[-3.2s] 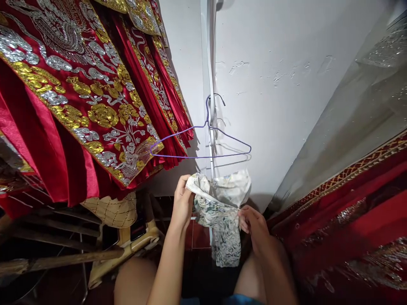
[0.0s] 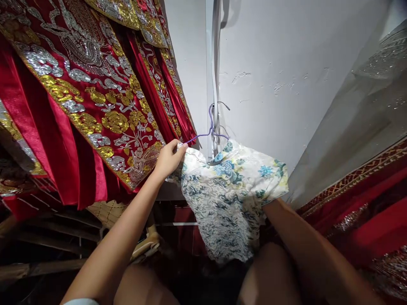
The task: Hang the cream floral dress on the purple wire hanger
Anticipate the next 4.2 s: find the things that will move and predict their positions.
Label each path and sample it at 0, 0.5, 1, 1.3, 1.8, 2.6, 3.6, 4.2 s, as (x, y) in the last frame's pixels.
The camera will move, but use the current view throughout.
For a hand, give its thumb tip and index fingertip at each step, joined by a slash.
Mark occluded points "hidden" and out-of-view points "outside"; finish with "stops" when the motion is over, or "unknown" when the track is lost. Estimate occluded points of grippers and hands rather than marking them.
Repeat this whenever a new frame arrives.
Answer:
cream floral dress: (228, 197) (216, 190) (210, 235) (173, 256) (194, 208) (218, 196) (199, 194) (211, 191)
purple wire hanger: (215, 146) (213, 143) (175, 184) (157, 201) (225, 165) (217, 150) stops
left hand: (186, 144)/(183, 151) (179, 144)/(180, 144) (181, 166)/(176, 166) (191, 189)/(182, 184) (171, 193)/(186, 197) (212, 232)/(207, 216) (212, 242)/(210, 223) (210, 229)/(208, 219)

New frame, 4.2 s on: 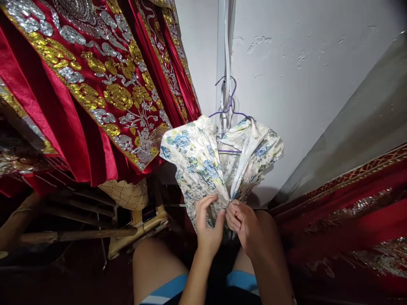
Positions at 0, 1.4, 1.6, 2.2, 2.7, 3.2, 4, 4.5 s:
cream floral dress: (219, 174) (223, 172) (226, 175) (227, 160) (244, 165) (240, 187) (233, 205) (226, 193)
left hand: (218, 209)/(215, 200) (225, 169)/(227, 156) (233, 135)/(241, 134) (180, 117)/(185, 119) (196, 170)/(199, 169) (217, 172)/(219, 176) (226, 197)/(222, 207) (202, 195)/(199, 202)
right hand: (231, 204)/(238, 220) (236, 138)/(231, 146) (239, 138)/(235, 147) (238, 159)/(235, 165) (247, 180)/(246, 190) (242, 197)/(245, 208) (242, 169)/(241, 165) (236, 149)/(238, 155)

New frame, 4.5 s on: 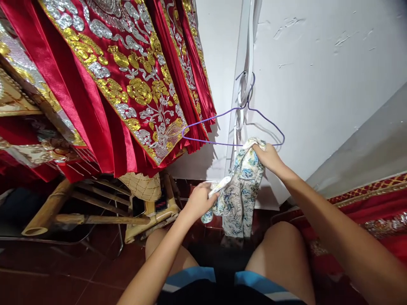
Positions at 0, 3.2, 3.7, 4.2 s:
cream floral dress: (240, 191) hidden hidden (233, 178)
right hand: (253, 146)/(254, 152) (255, 223)/(239, 208) (257, 211)/(243, 212) (249, 198)/(248, 197)

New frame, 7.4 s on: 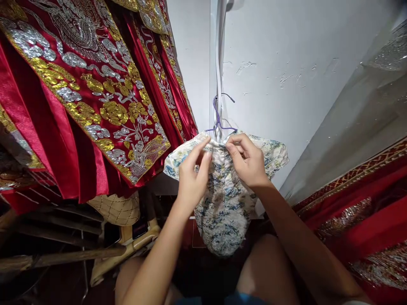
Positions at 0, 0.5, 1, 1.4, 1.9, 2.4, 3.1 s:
cream floral dress: (223, 188) (219, 177) (218, 179) (243, 184) (232, 222) (218, 229) (215, 201)
left hand: (213, 159)/(215, 146) (215, 130)/(215, 140) unknown
right hand: (229, 145)/(227, 149) (218, 166)/(213, 166) (216, 200)/(214, 205) (250, 209)/(248, 211) (239, 204)/(225, 211) (214, 202)/(211, 215) (237, 154)/(232, 155)

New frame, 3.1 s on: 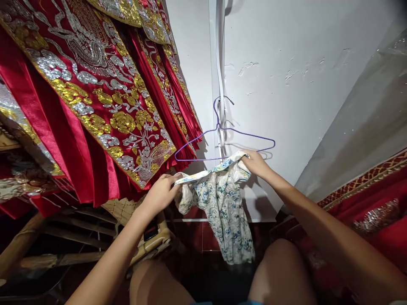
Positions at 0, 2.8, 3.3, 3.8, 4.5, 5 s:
cream floral dress: (223, 203) hidden (202, 212) (216, 192) (216, 189) (220, 189)
right hand: (243, 156)/(238, 157) (218, 205)/(212, 176) (267, 182)/(264, 190) unknown

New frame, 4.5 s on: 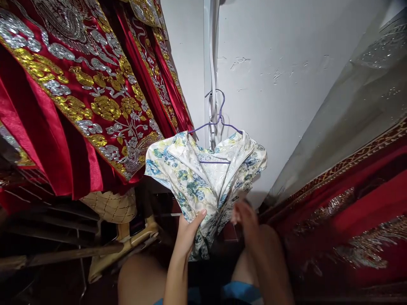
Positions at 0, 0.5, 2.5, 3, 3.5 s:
cream floral dress: (205, 182) (209, 183) (228, 175) (238, 191) (222, 229)
left hand: (205, 211)/(202, 201) (199, 209)/(194, 202) (182, 176)/(182, 176) (204, 187)/(205, 190) (233, 204)/(235, 208)
right hand: (241, 200)/(239, 211) (221, 212)/(221, 228) (231, 192)/(229, 207) (241, 205)/(243, 221) (241, 188)/(217, 202)

